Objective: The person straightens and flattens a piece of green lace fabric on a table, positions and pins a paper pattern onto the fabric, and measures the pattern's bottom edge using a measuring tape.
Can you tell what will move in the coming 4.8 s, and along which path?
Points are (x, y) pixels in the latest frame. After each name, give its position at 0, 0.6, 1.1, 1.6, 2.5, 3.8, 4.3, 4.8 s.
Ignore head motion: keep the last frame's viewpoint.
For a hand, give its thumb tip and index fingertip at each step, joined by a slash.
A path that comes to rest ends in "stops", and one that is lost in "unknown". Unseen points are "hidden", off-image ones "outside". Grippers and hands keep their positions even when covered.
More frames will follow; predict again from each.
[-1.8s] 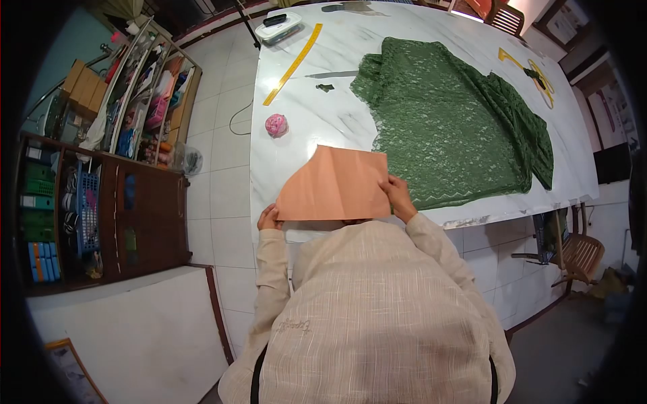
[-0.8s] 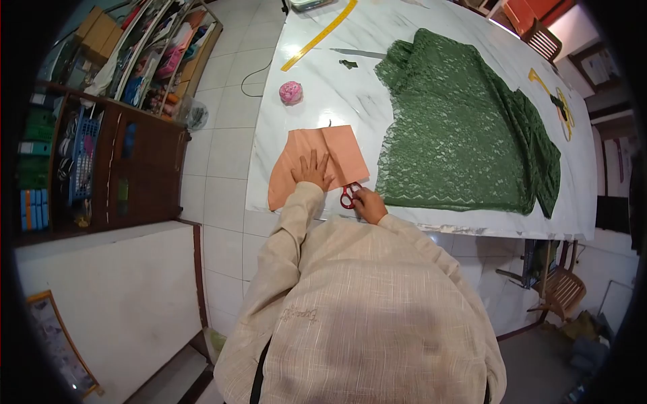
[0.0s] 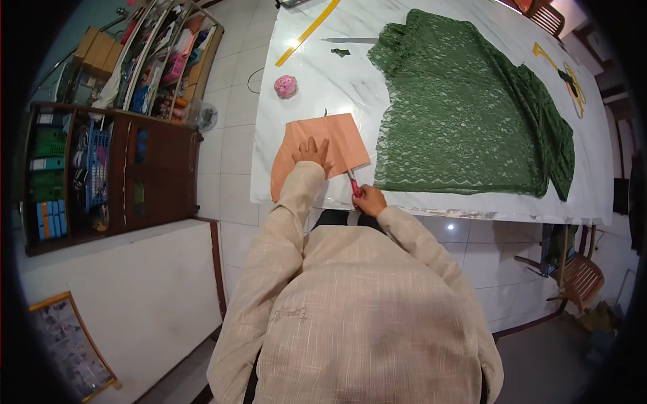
orange paper sleeve pattern: (319, 148) (288, 156) (288, 156) (288, 156) (285, 154) (278, 156) (281, 154) (205, 173)
red-handled scissors: (353, 182) (359, 200) (359, 192) (352, 175) (346, 172) (348, 173) (349, 172) (351, 162)
left hand: (328, 164)/(325, 141) (139, 238)/(145, 230) (105, 269)/(82, 236) (284, 159)/(277, 154) (286, 163)/(278, 155) (277, 156)/(275, 146) (278, 156)/(277, 147) (250, 151)/(256, 139)
right hand: (356, 200)/(360, 196) (362, 221)/(364, 218) (359, 209)/(363, 207) (347, 183)/(354, 180) (343, 182)/(348, 171) (341, 184)/(347, 172) (343, 184)/(348, 174) (310, 154)/(320, 137)

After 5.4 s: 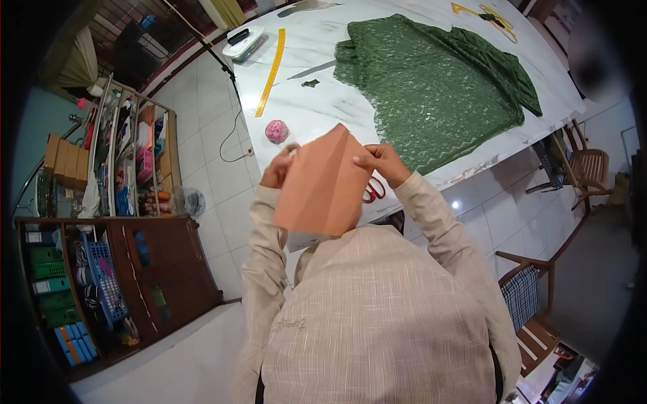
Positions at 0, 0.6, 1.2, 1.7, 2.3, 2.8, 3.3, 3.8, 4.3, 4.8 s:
orange paper sleeve pattern: (325, 185) (315, 153) (322, 199) (319, 179) (321, 178) (322, 183) (322, 185) (322, 188) (319, 184) (306, 177)
left hand: (277, 157)/(294, 147) (283, 158)/(278, 150) (303, 218)/(303, 210) (299, 191)/(299, 192) (299, 195)/(295, 198) (302, 205)/(297, 206) (304, 207)/(301, 208) (307, 212)/(303, 214) (307, 211)/(305, 208) (304, 209)/(297, 195)
right hand: (359, 162)/(356, 152) (351, 140)/(346, 133) (356, 202)/(346, 199) (354, 193)/(350, 187) (349, 195)/(351, 193) (351, 195)/(354, 195) (352, 196)/(355, 195) (353, 199)/(357, 197) (346, 199)/(350, 200) (341, 198)/(347, 198)

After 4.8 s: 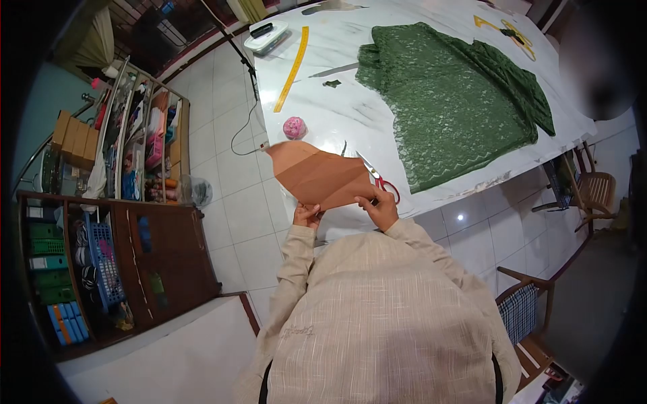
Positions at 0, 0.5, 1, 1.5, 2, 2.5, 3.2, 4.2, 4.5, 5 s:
orange paper sleeve pattern: (323, 177) (341, 163) (373, 170) (368, 168) (363, 159) (367, 158) (378, 170) (375, 169) (378, 171) (381, 169)
left hand: (318, 208)/(311, 194) (316, 190)/(305, 175) (344, 187)/(334, 177) (343, 182)/(336, 175) (354, 187)/(350, 190) (351, 186)/(349, 185) (344, 181)/(343, 175) (339, 179)/(337, 175) (319, 169)/(317, 166) (310, 164)/(310, 162)
right hand: (358, 201)/(363, 201) (374, 197)/(377, 196) (381, 188)/(379, 189) (379, 180)/(372, 184) (381, 171)/(369, 179) (376, 179)/(365, 188) (409, 172)/(400, 173) (378, 198)/(376, 189) (389, 202)/(392, 188) (395, 199)/(395, 190)

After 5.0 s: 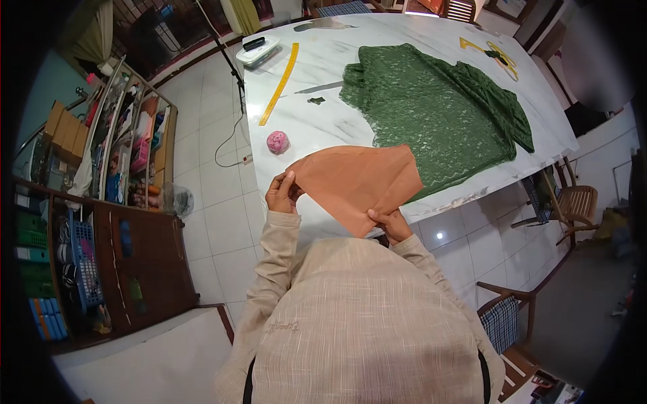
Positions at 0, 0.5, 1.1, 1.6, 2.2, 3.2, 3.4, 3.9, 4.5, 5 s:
orange paper sleeve pattern: (358, 183) (366, 175) (421, 165) (482, 184) (506, 182) (500, 177) (497, 171) (428, 156) (415, 155) (454, 147)
left hand: (290, 175)/(290, 174) (312, 178)/(309, 171) (411, 204)/(405, 193) (478, 213)/(473, 206) (499, 211)/(496, 202) (499, 206)/(493, 195) (488, 196)/(482, 188) (393, 157)/(389, 153) (376, 185)/(371, 184) (428, 172)/(425, 173)
right hand: (371, 212)/(372, 203) (376, 203)/(375, 197) (437, 191)/(428, 191) (502, 191)/(494, 192) (514, 203)/(507, 203) (503, 200)/(499, 200) (496, 194)/(492, 194) (450, 179)/(446, 180) (442, 159)/(438, 158) (468, 150)/(465, 150)

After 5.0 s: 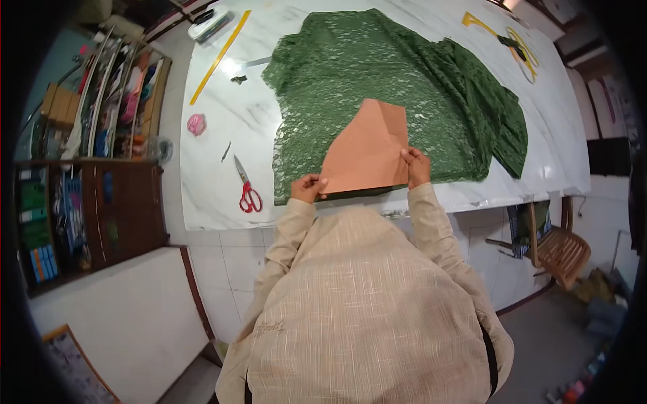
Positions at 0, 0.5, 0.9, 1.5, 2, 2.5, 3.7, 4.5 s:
orange paper sleeve pattern: (368, 151) (367, 154) (366, 150) (367, 147) (368, 143) (365, 144) (360, 150) (348, 153)
left hand: (319, 177)/(319, 177) (330, 187)/(327, 188) (331, 182)/(328, 184) (330, 174)/(326, 172) (326, 172)/(324, 165) (324, 176)/(321, 160) (322, 178)/(314, 161) (342, 172)/(335, 166)

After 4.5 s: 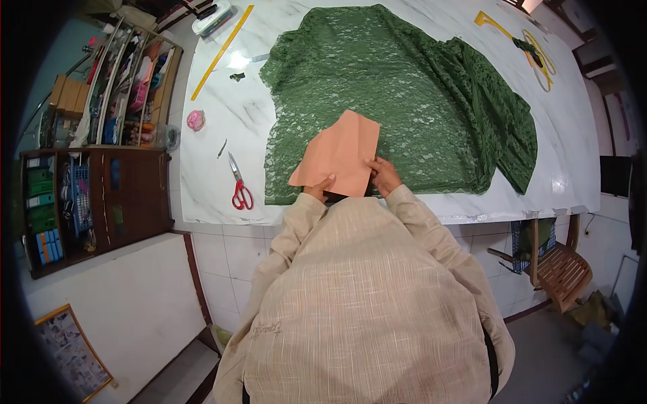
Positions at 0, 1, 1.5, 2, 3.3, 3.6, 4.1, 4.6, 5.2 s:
orange paper sleeve pattern: (339, 157) (328, 141) (303, 158) (313, 181) (318, 184) (335, 157) (347, 142) (348, 111) (346, 142)
left hand: (331, 177)/(325, 170) (306, 152)/(312, 143) (314, 135)/(325, 128) (319, 168)/(326, 149) (316, 154)/(330, 146) (304, 139)/(313, 132) (271, 140)/(269, 138) (271, 137)/(269, 137) (288, 175)/(284, 179)

